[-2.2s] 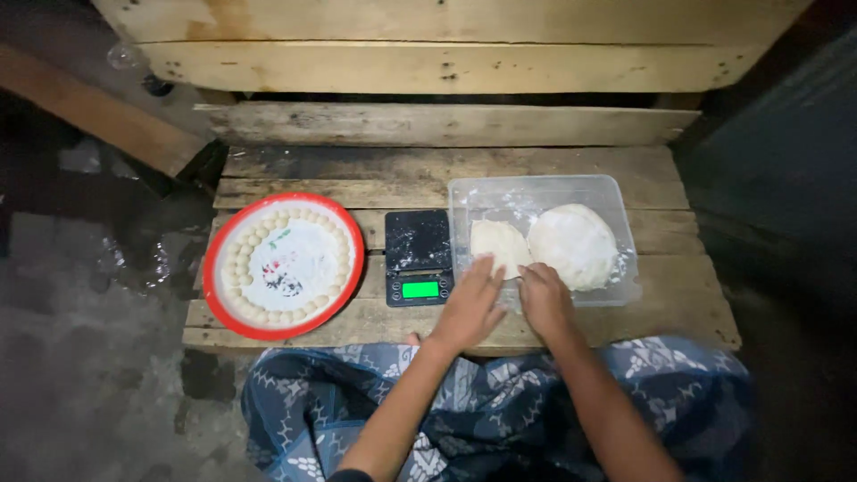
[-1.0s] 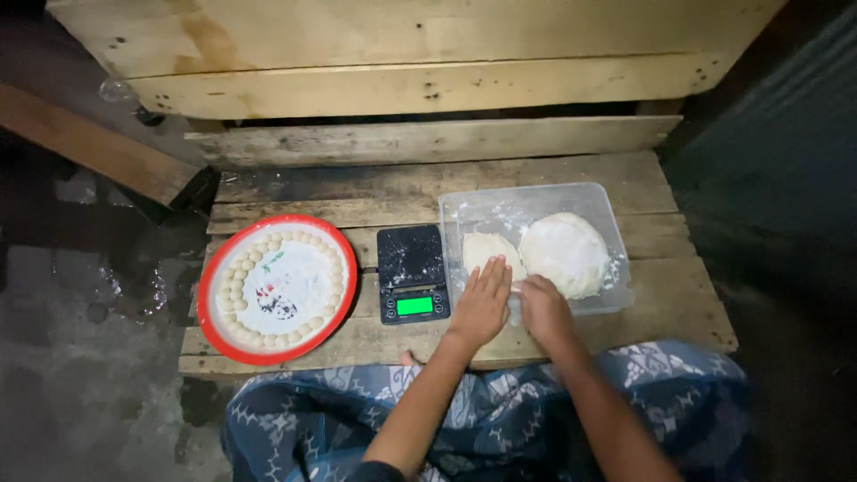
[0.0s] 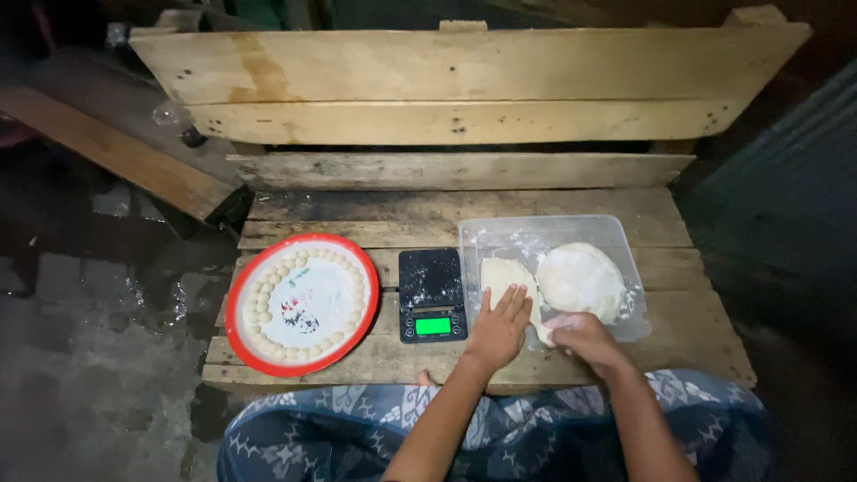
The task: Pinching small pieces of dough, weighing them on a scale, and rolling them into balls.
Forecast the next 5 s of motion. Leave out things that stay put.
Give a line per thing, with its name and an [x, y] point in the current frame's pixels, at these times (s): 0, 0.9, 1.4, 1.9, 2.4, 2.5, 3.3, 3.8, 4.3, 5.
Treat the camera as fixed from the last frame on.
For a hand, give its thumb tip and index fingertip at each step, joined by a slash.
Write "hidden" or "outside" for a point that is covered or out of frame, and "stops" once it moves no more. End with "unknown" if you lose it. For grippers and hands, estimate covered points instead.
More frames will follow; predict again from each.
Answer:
small dough piece: [544, 333] [429, 288] stops
left hand: [524, 327]/[531, 301] [500, 405]/[511, 391] [491, 402]/[488, 404] [512, 394]/[504, 405] [529, 332]/[536, 308] [529, 334]/[535, 309] [481, 391]/[481, 386] [488, 397]/[489, 396] [498, 397]/[499, 398] [498, 405]/[498, 407]
right hand: [551, 338]/[546, 335] [427, 285]/[429, 273] [529, 306]/[523, 292] [532, 322]/[544, 318] [539, 330]/[550, 330] [544, 332]/[551, 333] [425, 289]/[430, 290] [530, 315]/[538, 313] [537, 319]/[542, 309] [548, 316]/[552, 318]

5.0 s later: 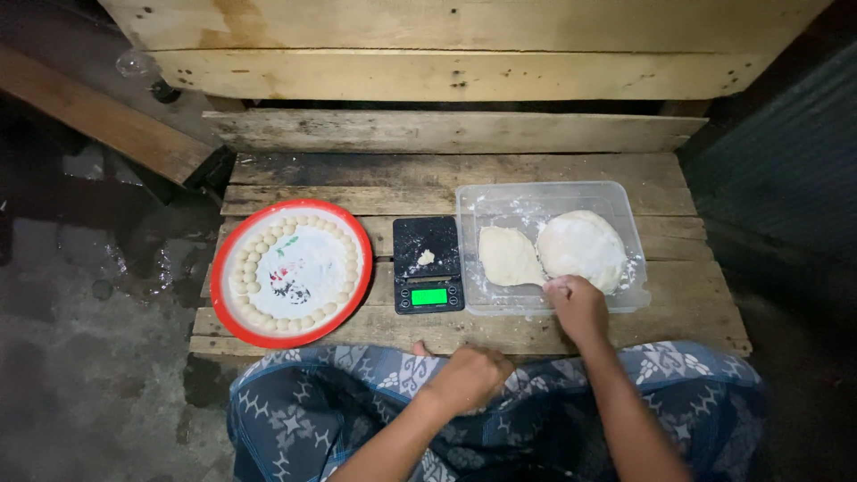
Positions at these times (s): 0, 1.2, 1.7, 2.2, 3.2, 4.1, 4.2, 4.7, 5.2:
left hand: [495, 376]/[495, 378] [390, 260]/[391, 251] [399, 266]/[399, 261] [404, 267]/[400, 266] [492, 316]/[490, 297] [422, 255]/[419, 255] [426, 256]/[424, 251] [411, 249]/[401, 250] [422, 261]/[437, 244]
right hand: [548, 287]/[550, 289] [474, 266]/[476, 258] [542, 289]/[552, 289] [536, 288]/[544, 285] [517, 292]/[500, 295] [535, 281]/[529, 278] [533, 281]/[525, 277] [526, 281]/[522, 276] [518, 288]/[515, 279]

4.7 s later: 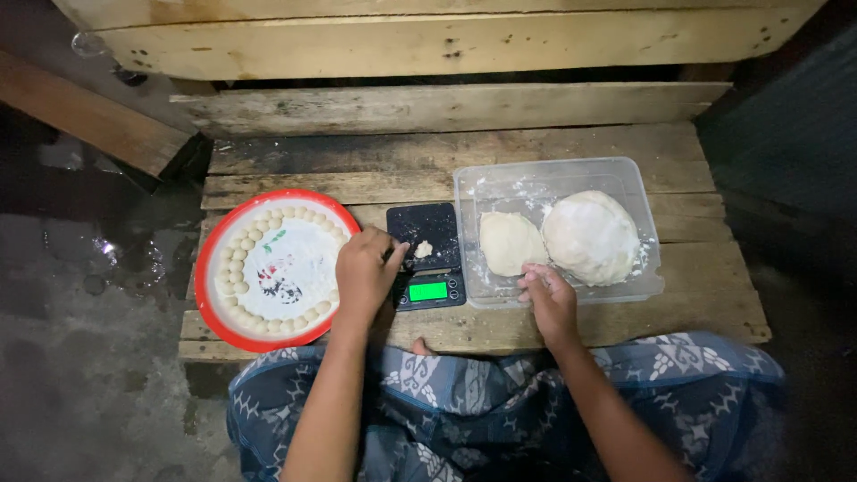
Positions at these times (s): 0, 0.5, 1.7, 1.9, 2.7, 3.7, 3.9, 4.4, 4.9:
left hand: [405, 246]/[395, 247] [418, 257]/[434, 238] [532, 338]/[538, 310] [500, 337]/[521, 320] [487, 362]/[517, 334] [506, 379]/[505, 357] [433, 370]/[481, 349] [466, 336]/[501, 333] [439, 367]/[487, 337]
right hand: [531, 273]/[526, 267] [522, 281]/[519, 270] [545, 372]/[561, 317] [532, 312]/[542, 298] [486, 331]/[529, 320] [501, 389]/[514, 319] [487, 421]/[494, 351] [496, 385]/[504, 329] [509, 354]/[537, 304]

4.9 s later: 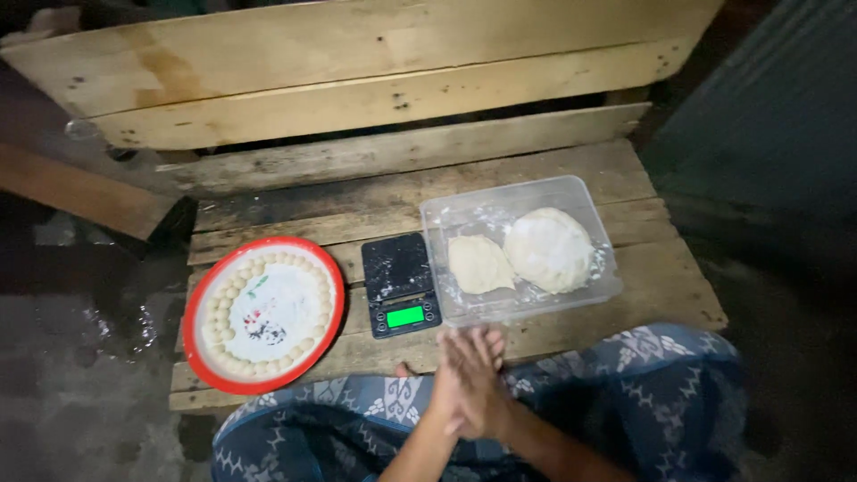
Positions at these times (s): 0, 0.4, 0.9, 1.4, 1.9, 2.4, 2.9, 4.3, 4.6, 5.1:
left hand: [420, 383]/[456, 345] [410, 349]/[407, 334] [219, 322]/[222, 332] [242, 339]/[236, 327] [199, 350]/[189, 352] [215, 360]/[208, 363] [263, 371]/[261, 357] [491, 344]/[493, 329] [493, 319]/[494, 290] [501, 304]/[508, 278]
right hand: [478, 360]/[498, 310] [494, 358]/[506, 304] [472, 345]/[473, 314] [460, 342]/[460, 318] [462, 339]/[461, 320] [459, 342]/[458, 323] [501, 309]/[500, 285] [502, 298]/[503, 290] [496, 288]/[501, 287] [518, 294]/[517, 289]

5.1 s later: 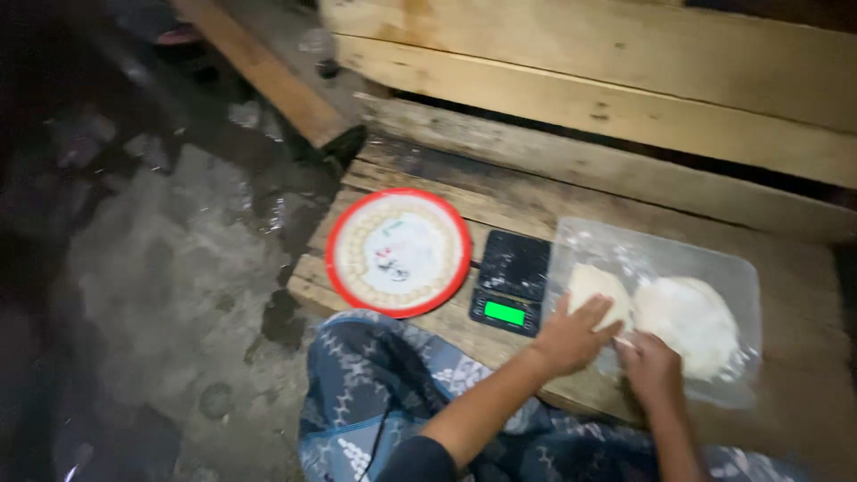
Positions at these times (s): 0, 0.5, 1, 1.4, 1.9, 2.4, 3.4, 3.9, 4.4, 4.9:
small dough piece: [624, 341] [622, 326] [518, 266] [511, 266] stops
left hand: [599, 344]/[619, 323] [600, 341]/[618, 320] [567, 454]/[599, 435] [584, 429]/[585, 423] [573, 436]/[565, 439] [585, 403]/[583, 401] [577, 377]/[594, 364] [567, 413]/[568, 406] [571, 405]/[586, 398] [573, 418]/[568, 419]
right hand: [621, 343]/[620, 338] [629, 342]/[628, 314] [532, 260]/[533, 241] [543, 262]/[540, 254] [615, 346]/[626, 329] [614, 336]/[620, 342] [607, 309]/[598, 312] [510, 262]/[526, 269] [577, 308]/[578, 298] [608, 343]/[625, 326]

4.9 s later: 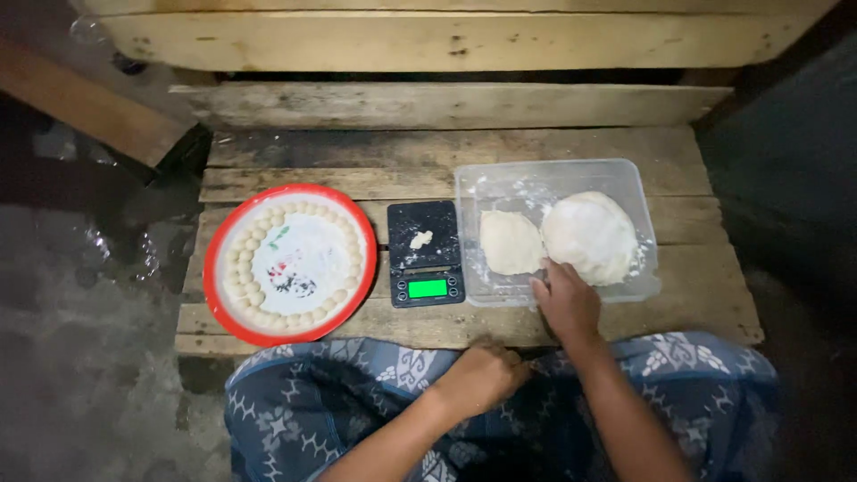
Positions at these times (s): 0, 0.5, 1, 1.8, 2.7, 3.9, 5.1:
small dough piece: [420, 240] [420, 240] [420, 240] [420, 240] [420, 240] [531, 311] [481, 351]
left hand: [521, 375]/[518, 377] [519, 355]/[518, 350] [511, 349]/[518, 318] [522, 364]/[529, 353] [437, 289]/[436, 294] [506, 318]/[509, 275] [478, 314]/[484, 329]
right hand: [535, 283]/[545, 262] [535, 276]/[541, 279] [526, 273]/[512, 262] [476, 241]/[467, 237] [551, 276]/[549, 289] [540, 295]/[534, 268] [515, 301]/[514, 266]

